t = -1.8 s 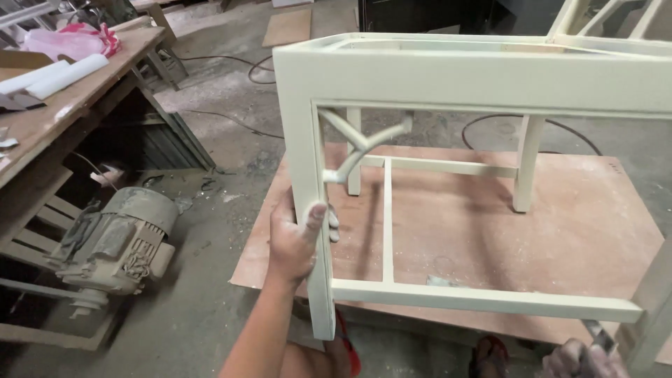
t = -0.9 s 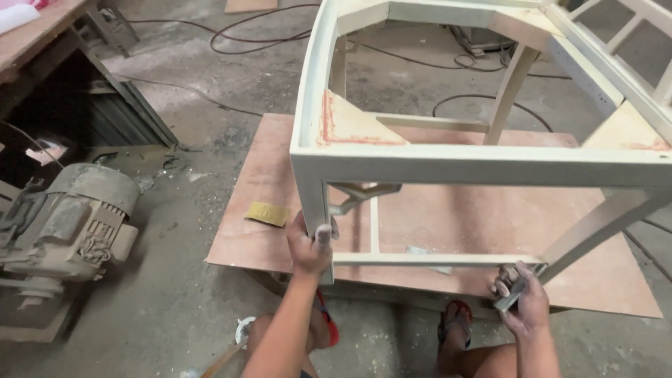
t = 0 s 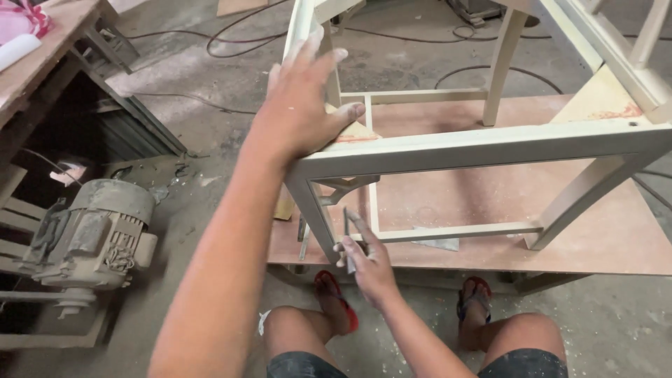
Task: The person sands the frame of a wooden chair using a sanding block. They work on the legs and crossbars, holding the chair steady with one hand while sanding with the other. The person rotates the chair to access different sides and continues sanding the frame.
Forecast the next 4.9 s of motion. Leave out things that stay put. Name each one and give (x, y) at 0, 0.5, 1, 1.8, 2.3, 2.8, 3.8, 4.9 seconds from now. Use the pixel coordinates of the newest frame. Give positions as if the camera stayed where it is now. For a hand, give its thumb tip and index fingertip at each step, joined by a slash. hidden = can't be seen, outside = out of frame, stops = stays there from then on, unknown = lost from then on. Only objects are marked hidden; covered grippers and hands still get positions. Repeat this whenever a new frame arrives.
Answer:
cream wooden chair frame: (472, 149) (455, 153) (453, 150) (453, 150) (463, 150) (466, 151) (468, 155) (440, 157)
dark flat sanding block: (348, 237) (329, 238) (330, 238) (325, 232) (337, 250) (324, 231) (359, 263) (330, 233)
left hand: (360, 96)/(343, 44) (356, 110)/(342, 72) (356, 112)/(337, 75) (355, 109)/(338, 77) (355, 108)/(337, 81) (354, 108)/(337, 82) (338, 84)/(335, 58) (351, 105)/(336, 90)
right hand: (344, 241)/(346, 212) (312, 240)/(330, 212) (315, 236)/(326, 210) (316, 235)/(327, 204) (326, 249)/(336, 223) (314, 237)/(326, 204) (368, 268)/(365, 263) (326, 229)/(325, 222)

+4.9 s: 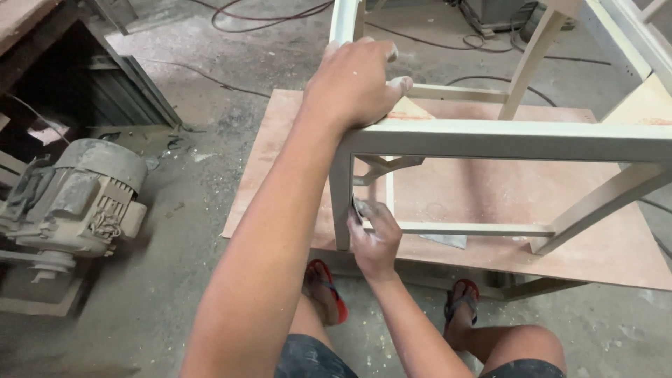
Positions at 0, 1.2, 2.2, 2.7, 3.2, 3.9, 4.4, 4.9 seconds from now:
cream wooden chair frame: (499, 142) (504, 137) (472, 134) (473, 135) (483, 137) (511, 140) (520, 139) (512, 136)
dark flat sanding block: (359, 212) (379, 203) hidden hidden hidden (376, 214) (366, 185) (357, 183)
left hand: (411, 78)/(392, 62) (413, 75)/(394, 61) (405, 71)/(386, 52) (405, 70)/(387, 50) (397, 74)/(387, 57) (404, 75)/(387, 65) (398, 78)/(389, 64) (405, 71)/(392, 60)
right hand: (355, 208)/(356, 200) (382, 173)/(378, 192) (369, 178)/(369, 181) (371, 178)/(373, 173) (372, 181)/(377, 166) (379, 221)/(379, 189) (347, 193)/(360, 173) (337, 187)/(359, 154)

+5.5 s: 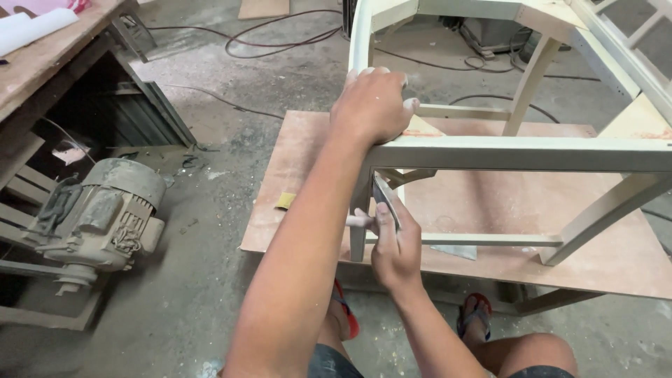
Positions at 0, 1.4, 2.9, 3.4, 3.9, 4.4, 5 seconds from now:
cream wooden chair frame: (509, 153) (508, 158) (501, 156) (497, 157) (496, 158) (498, 161) (506, 158)
dark flat sanding block: (385, 202) (384, 213) (376, 205) (398, 242) (380, 210) (398, 230) (378, 202)
right hand: (381, 201)/(376, 178) (380, 219)/(382, 193) (383, 216)/(376, 189) (402, 251)/(393, 215) (385, 229)/(378, 192) (404, 248)/(388, 210) (375, 201)/(370, 174)

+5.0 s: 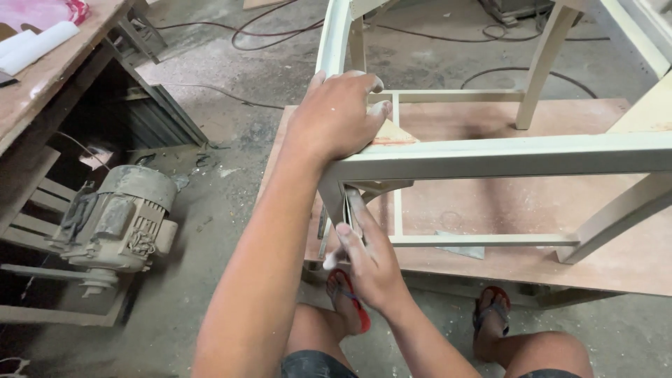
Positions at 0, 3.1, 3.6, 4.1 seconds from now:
cream wooden chair frame: (499, 158) (494, 136) stops
dark flat sanding block: (350, 216) (502, 238) stops
thin gray sanding stick: (324, 240) (324, 240) (311, 227) (344, 248)
left hand: (387, 104)/(377, 90) (304, 213)/(299, 213) (308, 233)/(301, 231) (342, 258)/(346, 226)

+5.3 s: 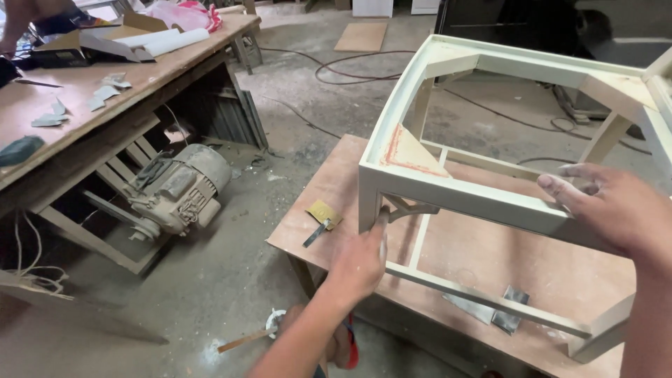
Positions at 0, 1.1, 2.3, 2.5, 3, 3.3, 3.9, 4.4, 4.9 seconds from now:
thin gray sanding stick: (382, 244) (386, 236) (385, 240) (384, 249) (389, 251) (371, 259) (380, 258) (385, 245) (391, 252)
left hand: (380, 236)/(385, 216) (377, 247)/(384, 210) (388, 239)/(387, 203) (384, 248)/(385, 215) (387, 249)/(386, 214) (375, 257)/(377, 219) (381, 249)/(382, 214) stops
right hand: (540, 176)/(562, 180) (544, 177)/(554, 185) (548, 177)/(558, 185) (549, 178)/(562, 183) (551, 176)/(562, 185) (550, 175)/(566, 184) (553, 175)/(564, 182) stops

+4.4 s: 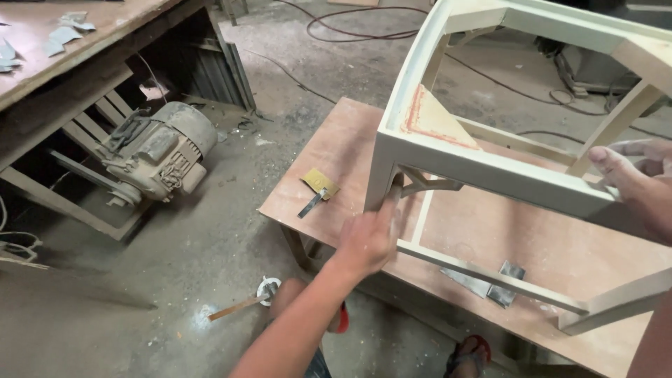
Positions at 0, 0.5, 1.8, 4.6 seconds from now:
thin gray sanding stick: (395, 220) (402, 229) (397, 217) (377, 240)
left hand: (393, 222)/(397, 185) (397, 228)/(402, 187) (395, 219)/(398, 180) (384, 233)/(395, 209)
right hand: (594, 148)/(608, 153) (593, 148)/(608, 152) (595, 148)/(609, 151) (577, 147)/(599, 171)

